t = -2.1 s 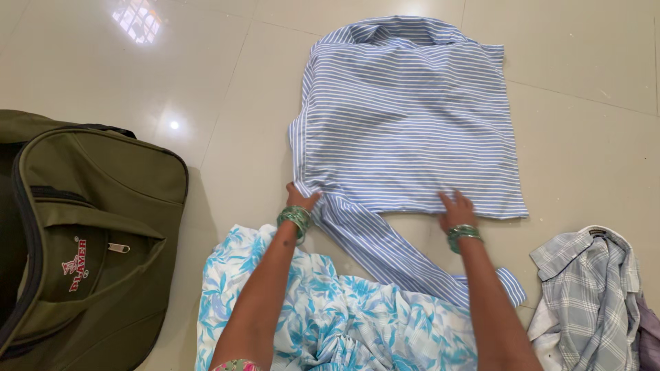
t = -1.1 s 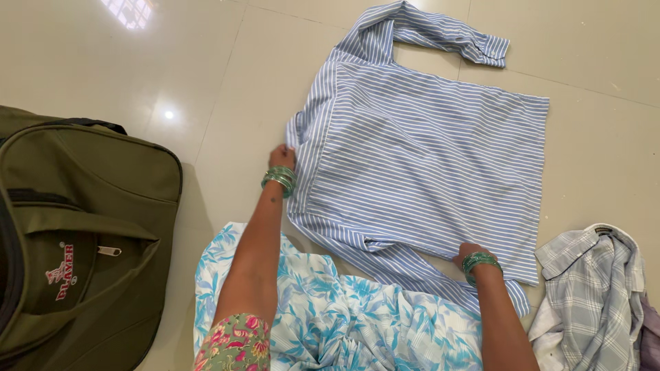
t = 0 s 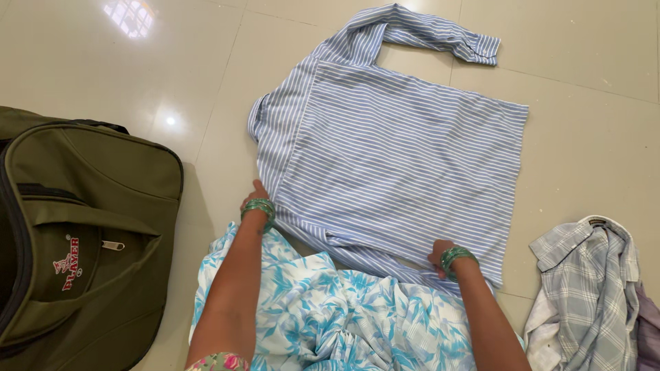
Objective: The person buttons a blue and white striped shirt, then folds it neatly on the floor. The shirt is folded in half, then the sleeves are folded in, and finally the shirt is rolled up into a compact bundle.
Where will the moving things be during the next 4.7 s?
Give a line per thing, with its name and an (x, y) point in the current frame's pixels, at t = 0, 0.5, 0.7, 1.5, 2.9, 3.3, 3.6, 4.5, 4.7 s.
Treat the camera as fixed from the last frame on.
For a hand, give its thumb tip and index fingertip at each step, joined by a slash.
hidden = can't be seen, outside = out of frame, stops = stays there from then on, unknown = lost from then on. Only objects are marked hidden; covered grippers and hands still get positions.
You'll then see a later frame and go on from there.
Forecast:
left hand: (260, 180)/(256, 192) (333, 191)/(324, 161) (337, 196)/(330, 168) (336, 196)/(329, 169) (340, 198)/(332, 170) (357, 176)/(351, 150) (306, 160)/(297, 135) stops
right hand: (432, 257)/(438, 270) (396, 232)/(411, 200) (357, 222)/(371, 187) (380, 203)/(391, 178) (416, 193)/(433, 176) (414, 194)/(432, 176) (416, 195)/(434, 176) (440, 178)/(458, 160) (464, 184)/(483, 169)

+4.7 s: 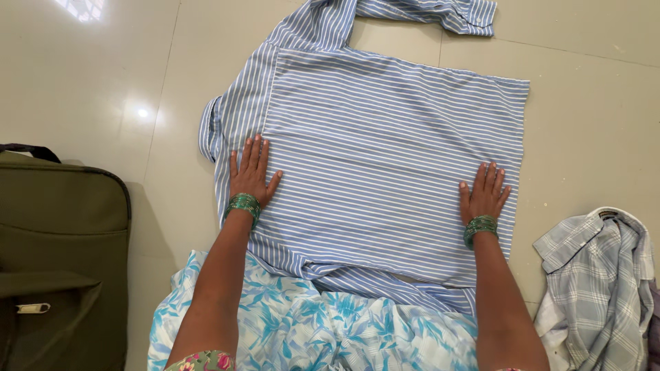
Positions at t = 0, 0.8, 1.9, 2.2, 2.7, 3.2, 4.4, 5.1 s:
blue and white striped shirt: (373, 163) (377, 186) (372, 181) (372, 183) (372, 182) (374, 207) stops
left hand: (279, 171)/(265, 142) (283, 211)/(267, 181) (295, 169)/(277, 139) (294, 171)/(278, 140) (292, 172)/(276, 142) (293, 206)/(278, 174) (298, 167)/(283, 136) (298, 167)/(283, 136)
right hand: (463, 182)/(485, 165) (462, 225)/(482, 200) (320, 194)/(324, 161) (446, 167)/(465, 145) (404, 180)/(417, 154) (404, 212)/(419, 185) (374, 169)/(386, 141) (438, 163)/(466, 138)

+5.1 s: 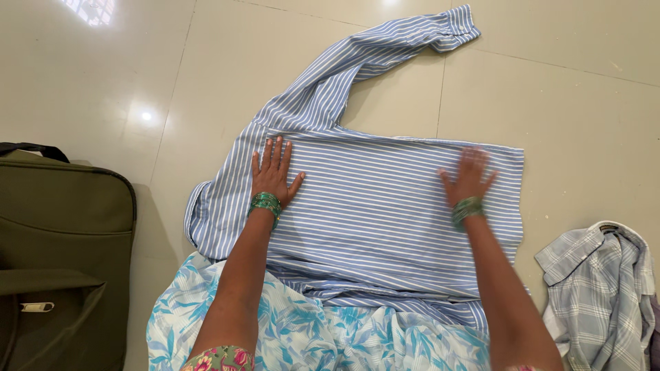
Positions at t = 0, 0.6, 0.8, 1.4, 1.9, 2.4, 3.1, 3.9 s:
blue and white striped shirt: (371, 210) (368, 206) (369, 207) (372, 200) (370, 189) (367, 183) (371, 182) (373, 176)
left hand: (302, 172)/(289, 142) (301, 168)/(289, 139) (286, 161)/(274, 133) (316, 188)/(306, 160) (313, 168)/(304, 141) (312, 163)/(303, 136) (325, 169)/(315, 141) (305, 175)/(298, 148)
right hand: (436, 172)/(463, 150) (403, 200)/(412, 174) (404, 200)/(413, 174) (405, 196)/(414, 171) (400, 173)/(413, 149) (371, 209)/(378, 180) (466, 198)/(485, 179) (424, 170)/(447, 154)

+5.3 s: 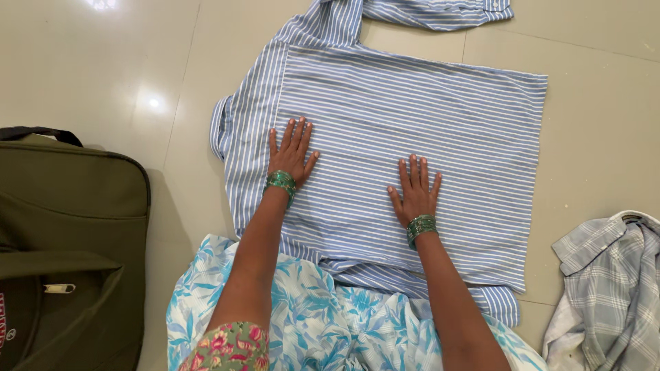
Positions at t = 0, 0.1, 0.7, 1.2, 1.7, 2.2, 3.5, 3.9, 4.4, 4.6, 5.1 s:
blue and white striped shirt: (388, 159) (388, 157) (389, 155) (385, 148) (386, 148) (388, 148) (382, 150) stops
left hand: (316, 152)/(310, 125) (316, 149)/(311, 122) (315, 171)/(303, 143) (311, 163)/(296, 135) (310, 163)/(296, 135) (309, 163)/(296, 136) (338, 190)/(328, 162) (325, 187)/(314, 159) unknown
right hand: (390, 187)/(401, 161) (391, 184)/(402, 159) (391, 179)/(403, 153) (361, 173)/(380, 147) (394, 193)/(413, 168) (481, 230)/(504, 209) (478, 229)/(499, 207) (478, 221)/(501, 202) (324, 205)/(334, 175) (372, 208)/(382, 179) (485, 229)/(505, 206)

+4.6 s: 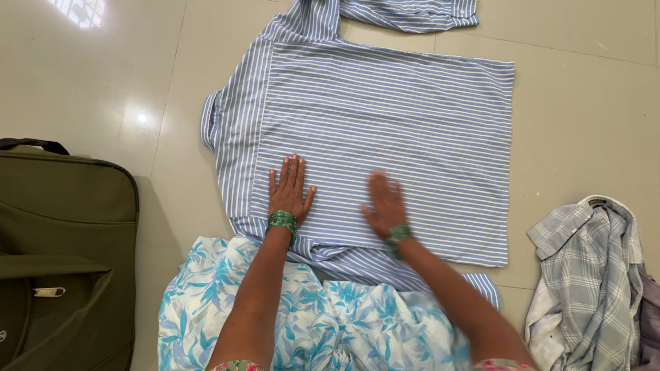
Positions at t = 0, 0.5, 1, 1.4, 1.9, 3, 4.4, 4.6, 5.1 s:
left hand: (313, 186)/(302, 159) (313, 186)/(302, 159) (314, 186)/(302, 159) (312, 187)/(301, 160) (314, 188)/(303, 161) (306, 168)/(293, 141) (331, 190)/(328, 164) stops
right hand: (362, 206)/(371, 177) (474, 223)/(492, 200) (343, 205)/(352, 173) (417, 183)/(435, 161) (392, 187)/(409, 165) (361, 198)/(373, 172) (451, 222)/(463, 195) (484, 224)/(505, 200) (341, 195)/(354, 166)

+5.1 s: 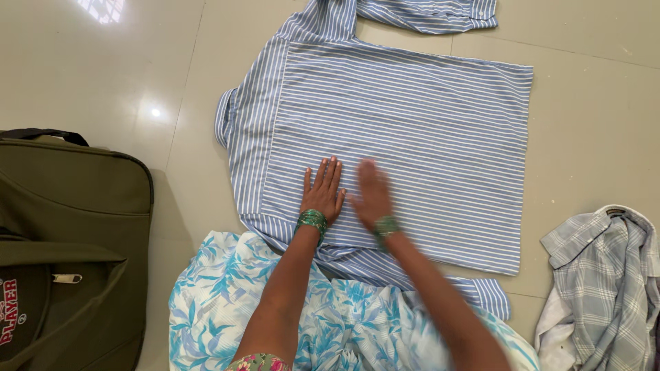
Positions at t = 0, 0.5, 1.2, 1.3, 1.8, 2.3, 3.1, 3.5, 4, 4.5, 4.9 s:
blue and white striped shirt: (383, 150) (384, 149) (384, 149) (384, 150) (378, 149) (371, 165) (377, 165) (378, 166) (373, 171) (377, 190) (375, 189)
left hand: (342, 189)/(339, 162) (343, 188)/(340, 162) (277, 151)/(263, 127) (300, 153)/(287, 127) (320, 153)/(306, 125) (311, 172)/(298, 144) (312, 174)/(299, 146) (324, 154)/(313, 128) (298, 158)/(285, 131) (297, 196)/(281, 165) (317, 164)/(308, 134)
right hand: (351, 194)/(365, 165) (390, 188)/(408, 165) (391, 191)/(408, 167) (391, 191)/(408, 167) (389, 192)/(407, 168) (375, 208)/(396, 186) (456, 179)/(480, 161) (460, 181)/(483, 163) (457, 189)/(478, 170) (459, 222)/(479, 199) (459, 223)/(479, 199)

